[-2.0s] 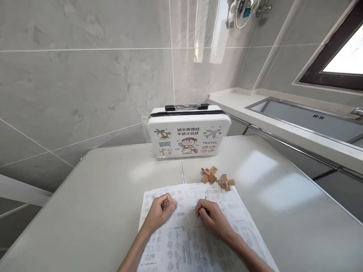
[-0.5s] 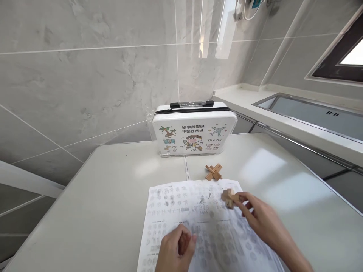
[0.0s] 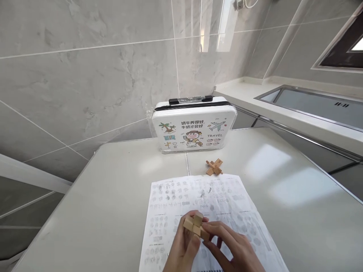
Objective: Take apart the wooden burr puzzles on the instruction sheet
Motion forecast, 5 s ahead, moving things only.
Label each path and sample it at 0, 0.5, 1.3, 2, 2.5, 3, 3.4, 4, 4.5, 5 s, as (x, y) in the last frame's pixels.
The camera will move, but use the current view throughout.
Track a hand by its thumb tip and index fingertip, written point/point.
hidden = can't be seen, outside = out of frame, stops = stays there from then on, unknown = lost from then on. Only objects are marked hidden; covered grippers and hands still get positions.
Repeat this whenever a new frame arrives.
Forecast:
light wooden burr puzzle (core piece): (196, 227) (203, 239) (205, 243) (199, 235) (198, 232) (205, 219) (203, 218) (189, 226) (180, 207) (172, 204)
light notched wooden puzzle piece: hidden hidden hidden hidden hidden hidden hidden (184, 222) (161, 222) (160, 215)
left hand: (194, 232)/(197, 214) (209, 255)/(204, 218) (211, 271)/(203, 223) (208, 254)/(199, 214) (204, 247)/(196, 212) (176, 215)/(168, 197) (171, 213)/(164, 195) (194, 231)/(182, 209) (167, 227)/(155, 211) (165, 220)/(157, 205)
right hand: (206, 243)/(201, 231) (210, 235)/(208, 239) (215, 251)/(205, 253) (209, 239)/(205, 248) (210, 238)/(210, 247) (213, 221)/(211, 232) (211, 220)/(209, 232) (196, 227)/(198, 245) (184, 211)/(185, 217) (176, 208)/(177, 213)

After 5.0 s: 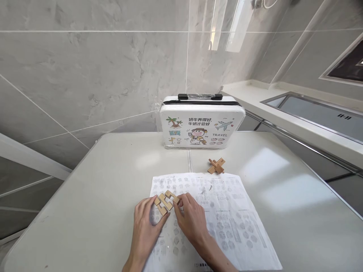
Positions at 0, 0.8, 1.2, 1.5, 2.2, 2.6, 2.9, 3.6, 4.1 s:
light wooden burr puzzle (core piece): (172, 197) (172, 198) (165, 186) (163, 183) stops
light notched wooden puzzle piece: (166, 202) (167, 202) (161, 190) (159, 186) stops
light notched wooden puzzle piece: (161, 206) (163, 206) (157, 194) (155, 190) stops
brown wooden burr puzzle (slotted core piece): (216, 165) (216, 165) (216, 165) (216, 165) (216, 165) (217, 164) (210, 185) (204, 226) (207, 226)
left hand: (165, 212)/(157, 197) (174, 205)/(165, 188) (169, 191)/(157, 178) (167, 187)/(155, 174) (180, 216)/(178, 213) (180, 225)/(180, 226) (182, 222)/(178, 214) (216, 248)/(205, 209) (219, 245)/(204, 204)
right hand: (176, 201)/(177, 205) (218, 222)/(214, 216) (229, 224)/(226, 222) (231, 223)/(227, 222) (226, 186)/(224, 191) (222, 167)/(221, 178) (221, 191)/(223, 207) (215, 234)/(216, 252) (211, 238)/(213, 253)

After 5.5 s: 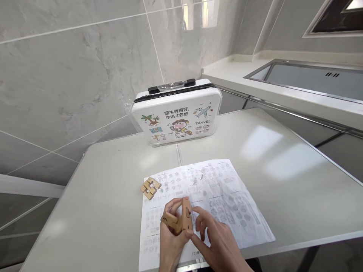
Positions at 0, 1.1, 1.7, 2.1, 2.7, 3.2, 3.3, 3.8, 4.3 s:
brown wooden burr puzzle (slotted core piece): (185, 218) (158, 237) (158, 234) (163, 235) (169, 235) (181, 223) (181, 221) (177, 215) (175, 213)
flat brown C-notched puzzle piece: (172, 221) (155, 235) (157, 232) (162, 232) (160, 232) (160, 218) (160, 216) (160, 206) (162, 205)
left hand: (191, 229)/(182, 202) (150, 225)/(158, 215) (143, 225)/(156, 213) (150, 221)/(162, 208) (146, 225)/(159, 221) (123, 219)/(135, 217) (143, 216)/(146, 207) (162, 216)/(161, 196) (161, 215)/(162, 199)
right hand: (189, 230)/(189, 211) (170, 206)/(175, 213) (173, 203)/(174, 197) outside/(159, 209) (170, 258)/(164, 211) (180, 238)/(178, 199) (179, 235)/(178, 196) (177, 227)/(173, 195) (177, 225)/(170, 196)

